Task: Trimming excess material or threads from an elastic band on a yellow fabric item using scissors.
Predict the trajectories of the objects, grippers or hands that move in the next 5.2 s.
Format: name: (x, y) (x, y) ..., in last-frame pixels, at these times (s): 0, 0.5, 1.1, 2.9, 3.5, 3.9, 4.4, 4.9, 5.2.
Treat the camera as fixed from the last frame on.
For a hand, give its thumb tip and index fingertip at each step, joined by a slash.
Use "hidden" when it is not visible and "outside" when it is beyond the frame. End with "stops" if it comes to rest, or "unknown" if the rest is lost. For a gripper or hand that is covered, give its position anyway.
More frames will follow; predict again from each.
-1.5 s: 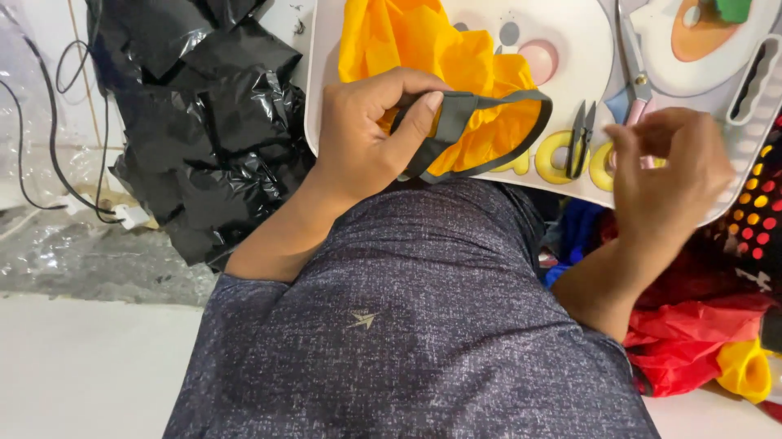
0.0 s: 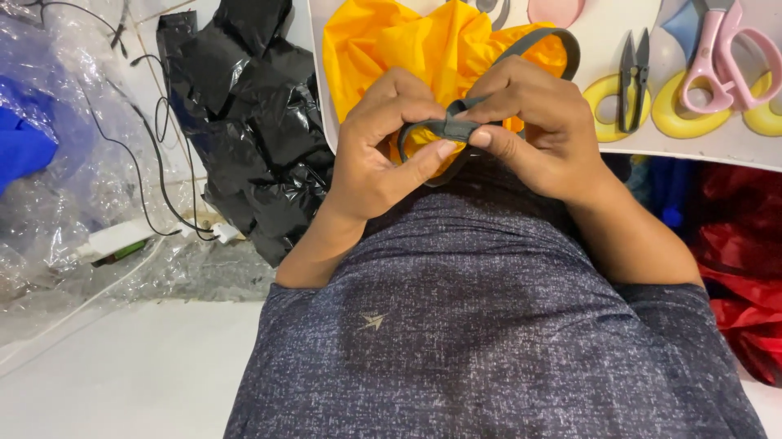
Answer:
yellow fabric cover with dark gray elastic band: (440, 67) (442, 63) (447, 65) (439, 75) (430, 81) (424, 89) (402, 88) (387, 93) (373, 94)
pink-handled scissors: (718, 18) (718, 18) (718, 18) (718, 18) (692, 14) (696, 12) (727, 63) (539, 134) (527, 133)
left hand: (448, 150)/(448, 132) (450, 145)/(441, 137) (463, 149)/(456, 140) (436, 144)/(430, 126) (430, 139)/(419, 132) (422, 133)/(410, 133) (410, 118)/(408, 98) (393, 116)/(390, 96) (388, 116)/(389, 93)
right hand: (469, 139)/(470, 131) (467, 135)/(476, 116) (456, 147)/(481, 136) (753, 65)/(765, 76) (685, 106)/(715, 92) (687, 96)/(722, 64) (654, 140)/(687, 102) (518, 209)/(564, 144) (532, 186)/(556, 151)

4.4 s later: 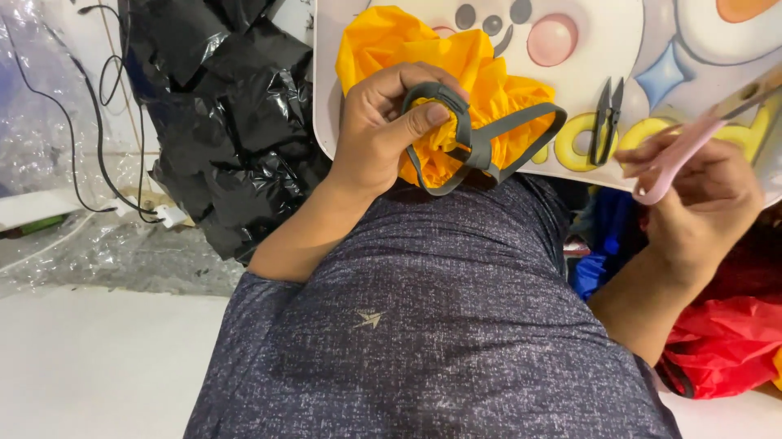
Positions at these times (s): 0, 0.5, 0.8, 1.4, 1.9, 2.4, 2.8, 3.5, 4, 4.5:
yellow fabric cover with dark gray elastic band: (447, 85) (433, 87) (416, 86) (416, 84) (417, 84) (419, 84) (422, 82) (436, 91) (444, 85) (424, 85)
pink-handled scissors: (714, 119) (536, 155) (520, 154) (523, 150) (537, 153) (519, 153) (532, 147) (692, 100) (735, 85) (738, 75)
left hand: (449, 117)/(451, 97) (434, 111)/(433, 92) (428, 111)/(432, 88) (426, 111)/(430, 91) (426, 109)/(431, 92) (429, 113)/(434, 91) (432, 116)/(433, 94) (438, 127)/(434, 114) (437, 118)/(445, 106) (437, 126)/(448, 106)
right hand: (642, 175)/(673, 147) (512, 221)/(564, 167) (526, 202)/(557, 172) (542, 180)/(560, 174) (518, 207)/(565, 177) (531, 171)/(550, 180) (533, 186)/(563, 175) (620, 147)/(675, 136) (708, 141)/(739, 134) (704, 153)/(743, 126)

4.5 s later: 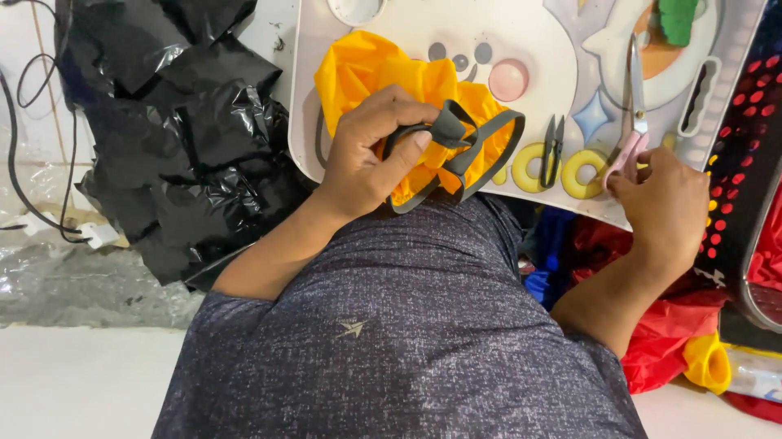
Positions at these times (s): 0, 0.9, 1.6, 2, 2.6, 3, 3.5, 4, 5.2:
yellow fabric cover with dark gray elastic band: (418, 104) (384, 97) (400, 84) (405, 95) (491, 86) (499, 86) (494, 94) (496, 80) (473, 92)
left hand: (427, 142)/(439, 124) (442, 155)/(456, 148) (451, 153)/(450, 146) (454, 161)/(459, 155) (473, 136)/(467, 154) (475, 128)/(474, 154) (468, 136)/(465, 159) (430, 108)/(411, 129) (451, 139)/(448, 160)
right hand: (616, 184)/(642, 164) (630, 161)/(650, 145) (498, 130)/(516, 158) (482, 175)/(490, 166) (530, 130)/(526, 142) (516, 144)/(535, 145) (473, 154)/(518, 117) (501, 157)/(515, 142) (464, 148)/(485, 152)

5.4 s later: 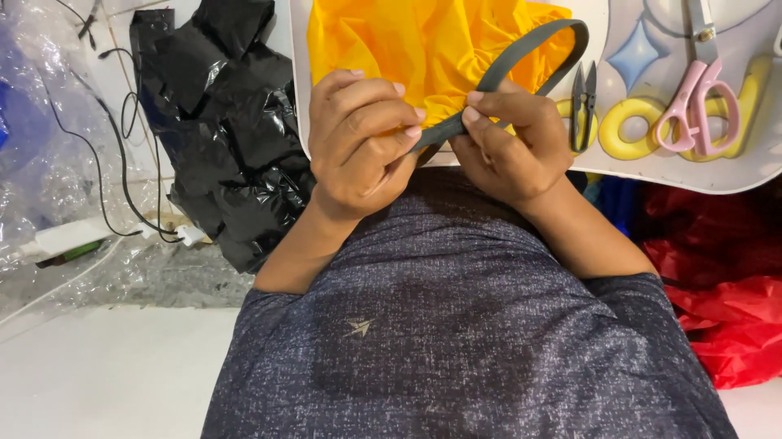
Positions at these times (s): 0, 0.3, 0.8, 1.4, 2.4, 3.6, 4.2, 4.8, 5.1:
yellow fabric cover with dark gray elastic band: (440, 61) (442, 61) (430, 61) (429, 60) (383, 71) (364, 67) (343, 68) (347, 65) (351, 63)
pink-handled scissors: (705, 54) (705, 54) (705, 54) (705, 54) (696, 38) (639, 85) (546, 122) (533, 122) (532, 121)
left hand: (424, 116)/(413, 142) (441, 133)/(432, 120) (432, 137)/(431, 118) (434, 127)/(424, 115) (398, 118)/(381, 116) (394, 106)/(382, 97) (369, 120)/(370, 99) (387, 117)/(380, 101) (392, 117)/(387, 103)
right hand: (457, 118)/(473, 118) (454, 120)/(486, 131) (448, 128)/(477, 115) (458, 104)/(463, 105) (717, 82)/(741, 69) (598, 163)/(628, 125) (519, 175)/(551, 131) (555, 173)/(565, 143) (550, 161)/(561, 144)

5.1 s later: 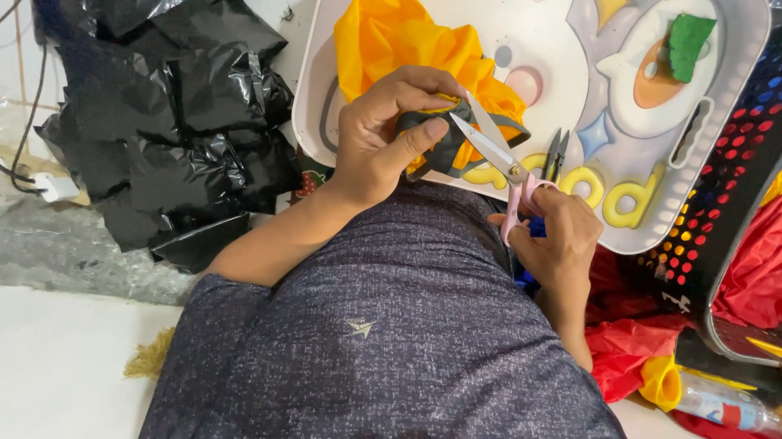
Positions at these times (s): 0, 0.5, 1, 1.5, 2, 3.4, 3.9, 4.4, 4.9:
pink-handled scissors: (516, 173) (514, 174) (537, 175) (506, 173) (524, 173) (635, 164) (543, 171) (516, 166) (529, 164)
left hand: (445, 132)/(448, 118) (443, 131)/(448, 116) (436, 118)/(442, 102) (436, 121)/(445, 103) (435, 117)/(443, 98) (447, 122)/(451, 81) (445, 117)/(450, 100) (440, 119)/(446, 101) (438, 120)/(445, 103)
right hand: (514, 208)/(534, 198) (506, 210)/(530, 202) (498, 208)/(543, 197) (495, 205)/(521, 203) (504, 202)/(532, 202) (607, 200)/(631, 206) (519, 209)/(553, 192) (519, 209)/(535, 195) (521, 201)/(547, 194)

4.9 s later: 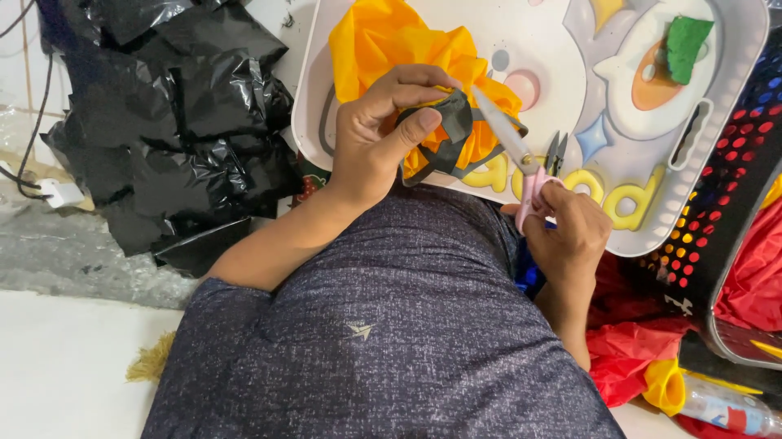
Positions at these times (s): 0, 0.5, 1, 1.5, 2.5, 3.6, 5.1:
yellow fabric cover with dark gray elastic band: (425, 68) (424, 70) (422, 72) (426, 72) (430, 85) (447, 98) (437, 92)
pink-handled scissors: (529, 165) (636, 162) (626, 158) (634, 145) stops
left hand: (439, 120)/(446, 104) (451, 133)/(451, 99) (439, 137)/(449, 99) (452, 141)/(458, 106) (460, 142)/(470, 132) (443, 127)/(453, 145) (246, 90)/(248, 80)
right hand: (521, 201)/(547, 194) (613, 199)/(633, 204) (617, 205)/(634, 194) (546, 171)/(596, 143) (504, 125)/(510, 110) (482, 144)/(495, 125) (512, 135)/(524, 97)

